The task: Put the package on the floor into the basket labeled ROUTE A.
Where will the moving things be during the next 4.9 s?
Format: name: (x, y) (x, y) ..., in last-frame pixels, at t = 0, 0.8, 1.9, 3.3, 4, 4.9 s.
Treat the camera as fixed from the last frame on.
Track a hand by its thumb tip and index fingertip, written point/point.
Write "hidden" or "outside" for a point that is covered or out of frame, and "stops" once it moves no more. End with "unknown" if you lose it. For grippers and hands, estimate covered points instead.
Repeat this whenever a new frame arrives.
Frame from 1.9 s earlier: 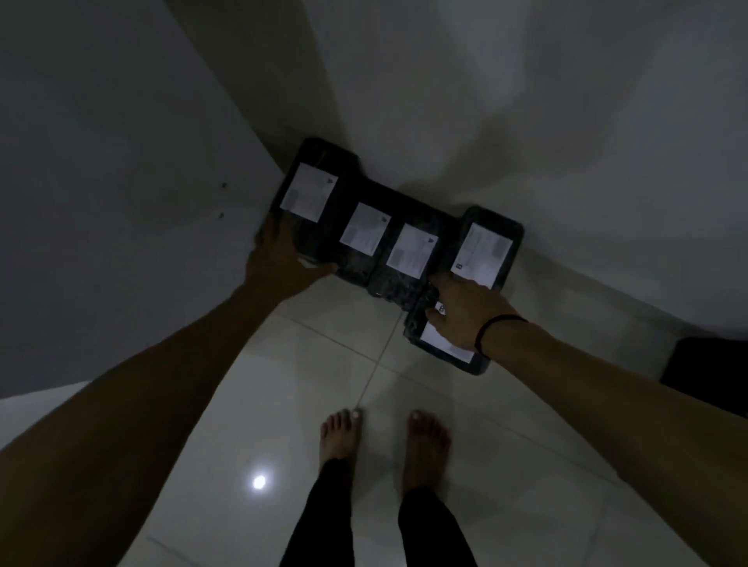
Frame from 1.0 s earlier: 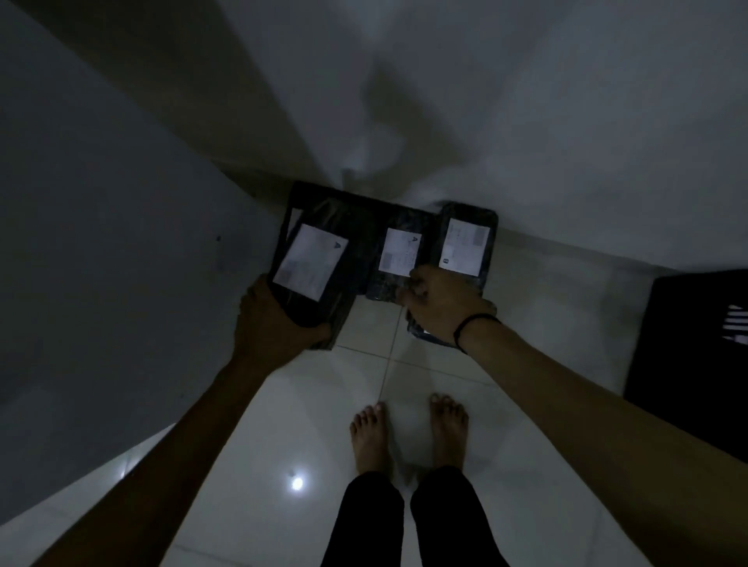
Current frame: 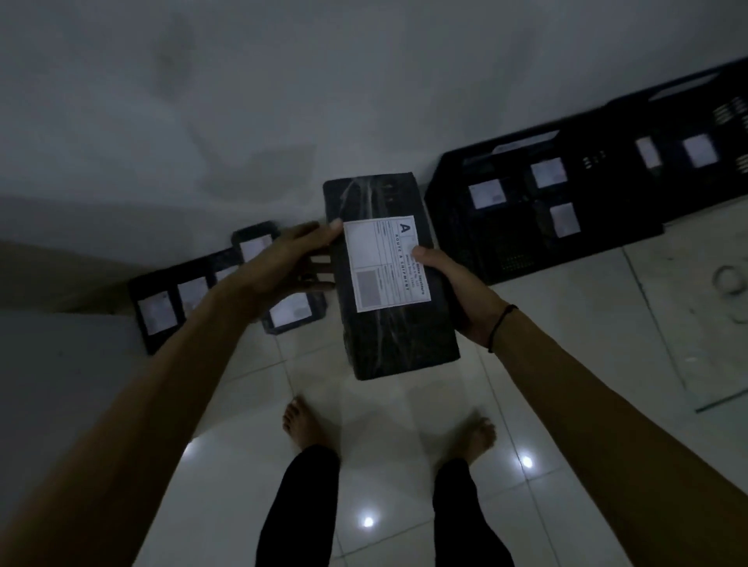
black wrapped package with white A label: (389, 274) (608, 233) (540, 217) (534, 224) hidden (396, 246)
left hand: (350, 230)/(358, 240) (557, 218)/(524, 232) (518, 193)/(507, 204) (519, 251)/(515, 213) (462, 221)/(409, 214) (115, 400)/(75, 405)
right hand: (414, 255)/(398, 259) (622, 292)/(648, 224) (526, 255)/(550, 217) (549, 243)/(536, 221) (524, 174)/(507, 162) (151, 340)/(165, 324)

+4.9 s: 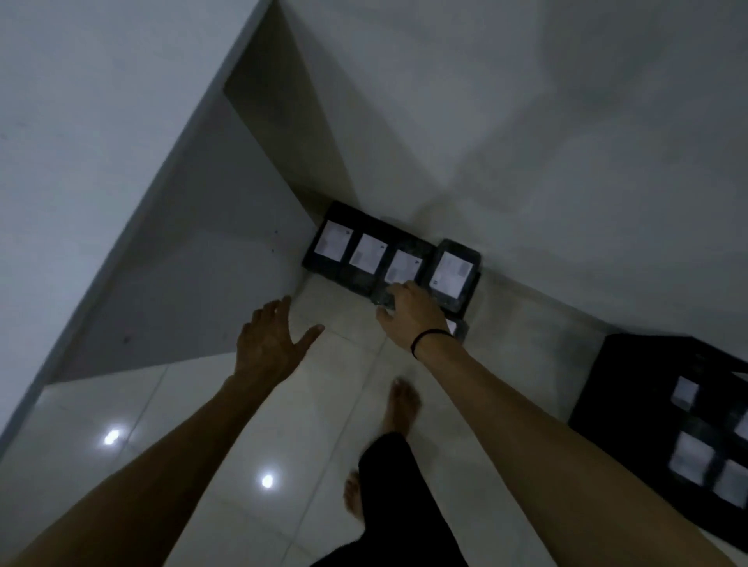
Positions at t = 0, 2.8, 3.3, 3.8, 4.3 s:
black wrapped package with white A label: (333, 241) hidden (340, 254) (433, 309) (658, 511)

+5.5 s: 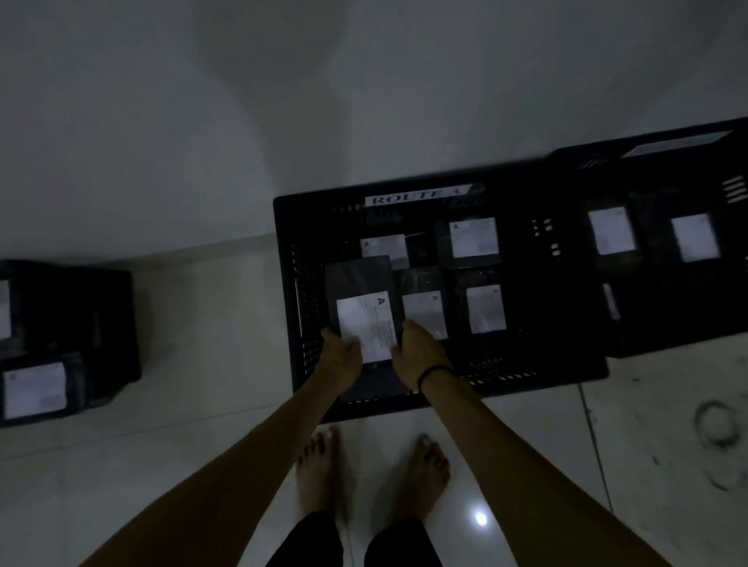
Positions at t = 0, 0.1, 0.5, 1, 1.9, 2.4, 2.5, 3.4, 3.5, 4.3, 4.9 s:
left hand: (352, 335)/(335, 324) (355, 330)/(335, 320) (369, 330)/(337, 313) (375, 362)/(356, 289) (360, 360)/(347, 309) outside outside outside outside outside outside
right hand: (393, 344)/(398, 336) (393, 339)/(398, 332) (394, 345)/(401, 301) (399, 368)/(389, 297) (396, 325)/(388, 294) outside/(24, 446) outside outside outside outside outside

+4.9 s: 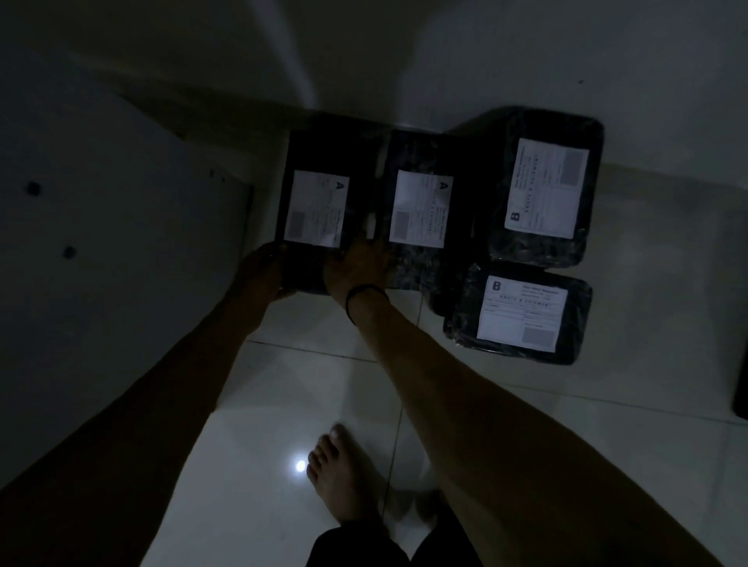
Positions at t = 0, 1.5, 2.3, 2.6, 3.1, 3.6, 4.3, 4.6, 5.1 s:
black wrapped package with white A label: (318, 209) hidden outside outside outside outside outside outside outside

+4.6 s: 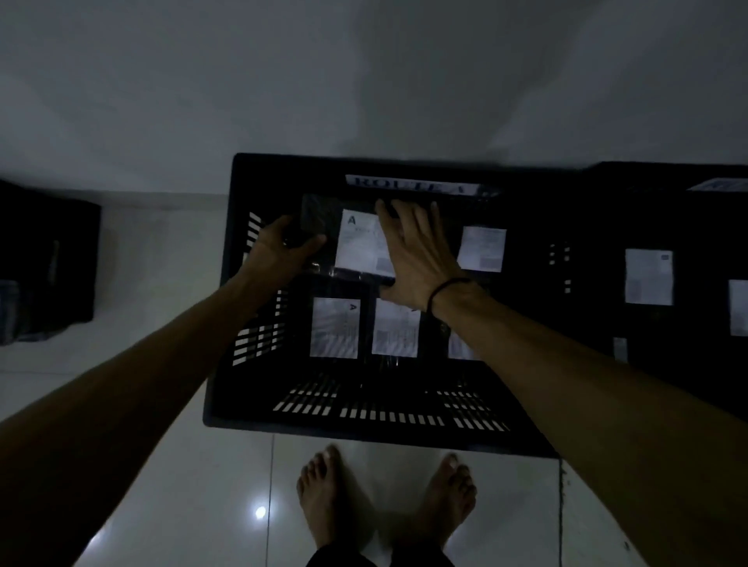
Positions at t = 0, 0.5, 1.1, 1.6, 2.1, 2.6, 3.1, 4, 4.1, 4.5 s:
black wrapped package with white A label: (369, 242) (354, 233) (362, 231) stops
left hand: (325, 237)/(311, 218) (305, 240)/(297, 224) (333, 263)/(312, 210) (334, 258)/(318, 215) (309, 289)/(283, 247) outside outside outside outside outside
right hand: (379, 294)/(385, 203) (376, 280)/(360, 209) (386, 267)/(390, 222) (387, 262)/(392, 221) (378, 272)/(389, 243) outside outside outside outside outside

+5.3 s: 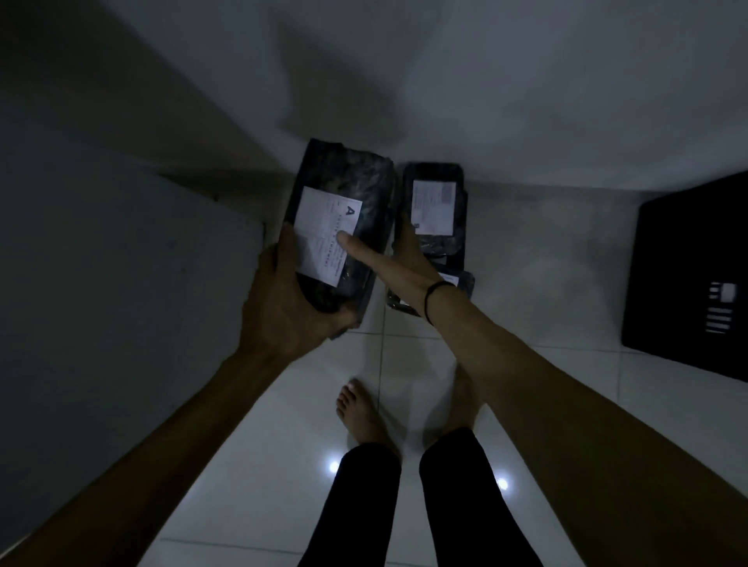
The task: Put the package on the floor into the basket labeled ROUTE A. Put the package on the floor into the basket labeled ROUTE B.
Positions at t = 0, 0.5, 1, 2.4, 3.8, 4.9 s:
black bubble-wrapped package with white A label: (334, 235) (646, 323) outside outside outside outside
left hand: (350, 313)/(295, 241) (677, 300)/(596, 278) outside outside outside (447, 354)/(401, 322)
right hand: (342, 239)/(397, 212) (743, 337)/(713, 304) outside outside outside (565, 368)/(564, 340)

